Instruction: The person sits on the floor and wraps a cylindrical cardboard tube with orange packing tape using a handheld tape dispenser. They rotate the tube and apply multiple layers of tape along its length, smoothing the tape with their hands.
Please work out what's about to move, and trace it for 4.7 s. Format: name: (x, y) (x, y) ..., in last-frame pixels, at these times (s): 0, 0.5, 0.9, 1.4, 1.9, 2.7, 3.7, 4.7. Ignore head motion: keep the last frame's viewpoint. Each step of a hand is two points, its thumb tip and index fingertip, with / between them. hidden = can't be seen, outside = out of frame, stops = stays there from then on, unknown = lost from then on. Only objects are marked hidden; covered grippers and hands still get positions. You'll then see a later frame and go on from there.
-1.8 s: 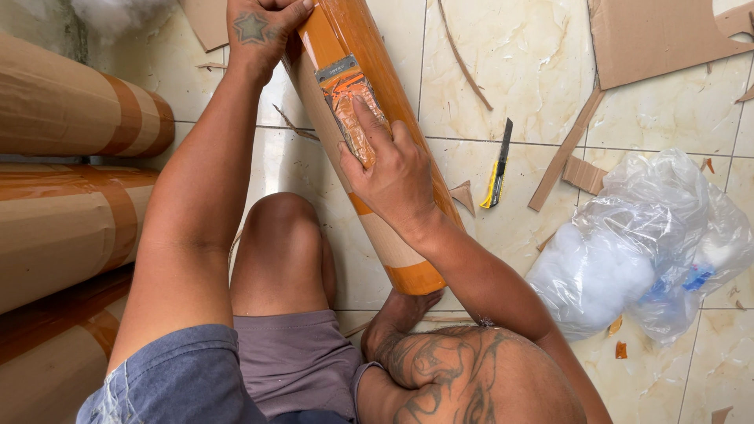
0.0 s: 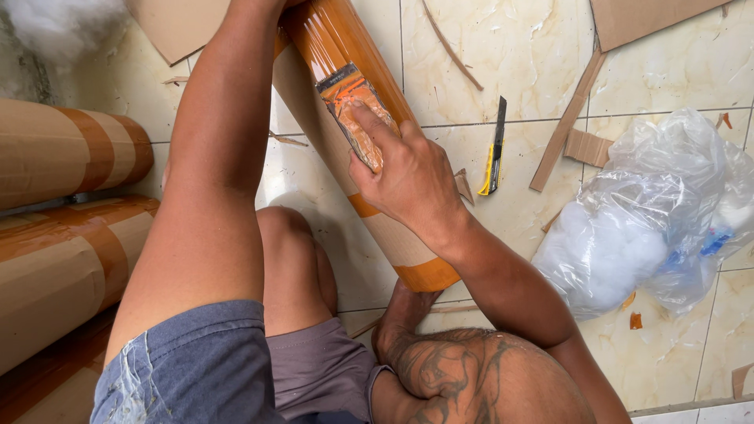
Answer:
cardboard tube with orange tape: hidden hidden hidden (370, 137) (375, 147) (392, 157) (413, 166) (393, 138)
orange handheld tape dispenser: (358, 113) (394, 147) (394, 147) (397, 148) (446, 226) (475, 271) (504, 323) (525, 270)
right hand: (356, 158)/(357, 103) (393, 182)/(394, 135) (395, 180)/(395, 133) (395, 181)/(396, 135) (444, 259)/(443, 216) (480, 308)/(476, 265) (502, 359)/(503, 315) (511, 282)/(531, 257)

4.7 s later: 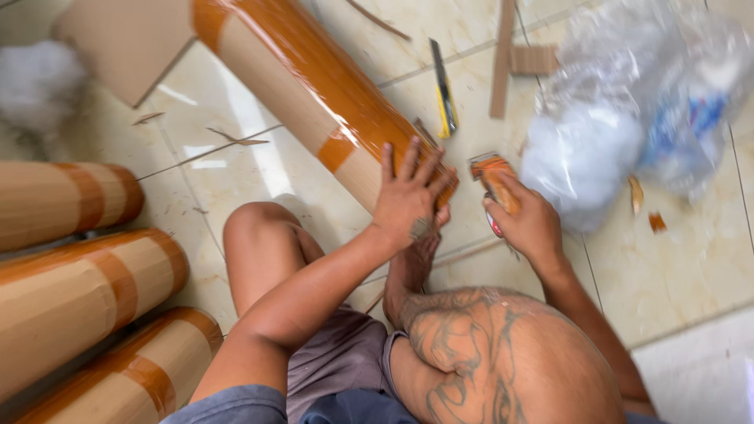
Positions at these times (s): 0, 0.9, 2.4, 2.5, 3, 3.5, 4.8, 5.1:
cardboard tube with orange tape: (320, 94) (323, 107) (331, 99) (323, 96) (318, 107) (318, 102) (286, 94) (286, 94)
orange handheld tape dispenser: (497, 186) (464, 114) (466, 121) (470, 120) (449, 123) (443, 130) (406, 148) (379, 142)
left hand: (442, 211)/(449, 169) (311, 9)/outside (435, 219)/(435, 171) (441, 240)/(434, 179) (380, 180)/(320, 176) (372, 181)/(322, 176) (346, 110)/(372, 114) (331, 100)/(335, 105)
right hand: (486, 203)/(500, 173) (442, 136)/(469, 105) (444, 153)/(472, 128) (448, 148)/(474, 125) (437, 149)/(457, 117) (440, 166)/(456, 133) (414, 188)/(423, 158) (393, 180)/(393, 147)

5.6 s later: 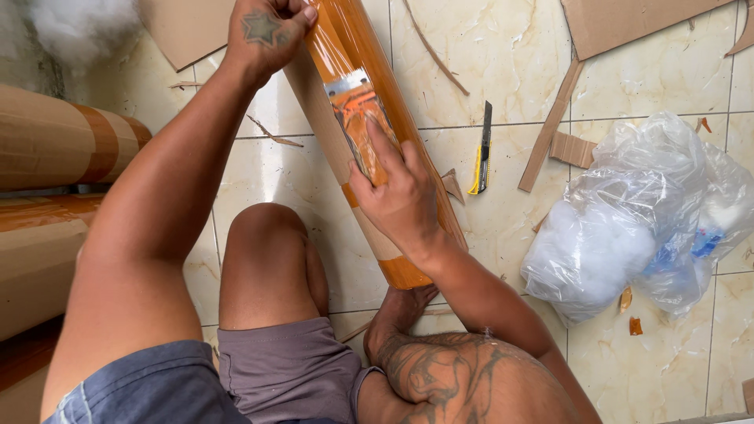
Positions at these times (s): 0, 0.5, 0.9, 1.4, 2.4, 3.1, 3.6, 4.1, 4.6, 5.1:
cardboard tube with orange tape: (368, 127) (358, 120) (360, 120) (372, 118) hidden hidden (382, 113) (383, 126) (387, 123) (393, 128)
orange handheld tape dispenser: (360, 121) (331, 85) (338, 77) (362, 66) (379, 59) (409, 110) (410, 107) (440, 168) (460, 196) (482, 233)
left hand: (311, 12)/(304, 26) outside/(296, 2) outside outside unknown
right hand: (355, 168)/(372, 116) (321, 130)/(336, 72) (330, 118)/(343, 62) (356, 104)/(369, 51) (375, 98)/(384, 45) (409, 138)/(413, 103) (409, 136)/(413, 101) (439, 196)/(441, 160) (464, 227)/(460, 191) (482, 267)/(481, 228)

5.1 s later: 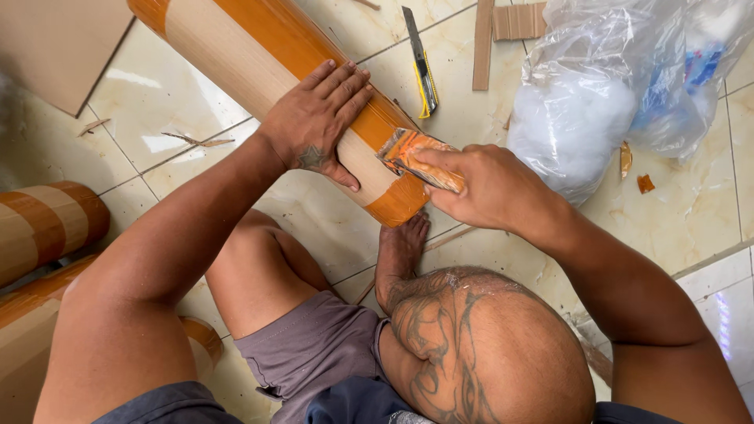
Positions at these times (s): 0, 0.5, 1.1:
cardboard tube with orange tape: (285, 85) (302, 79) (306, 68)
orange handheld tape dispenser: (422, 160) (466, 204) (476, 221)
left hand: (355, 195)/(368, 84) (368, 216)/(393, 112) (408, 229)/(436, 158)
right hand: (433, 195)/(420, 154) (474, 237)/(463, 199) (484, 256)/(469, 216)

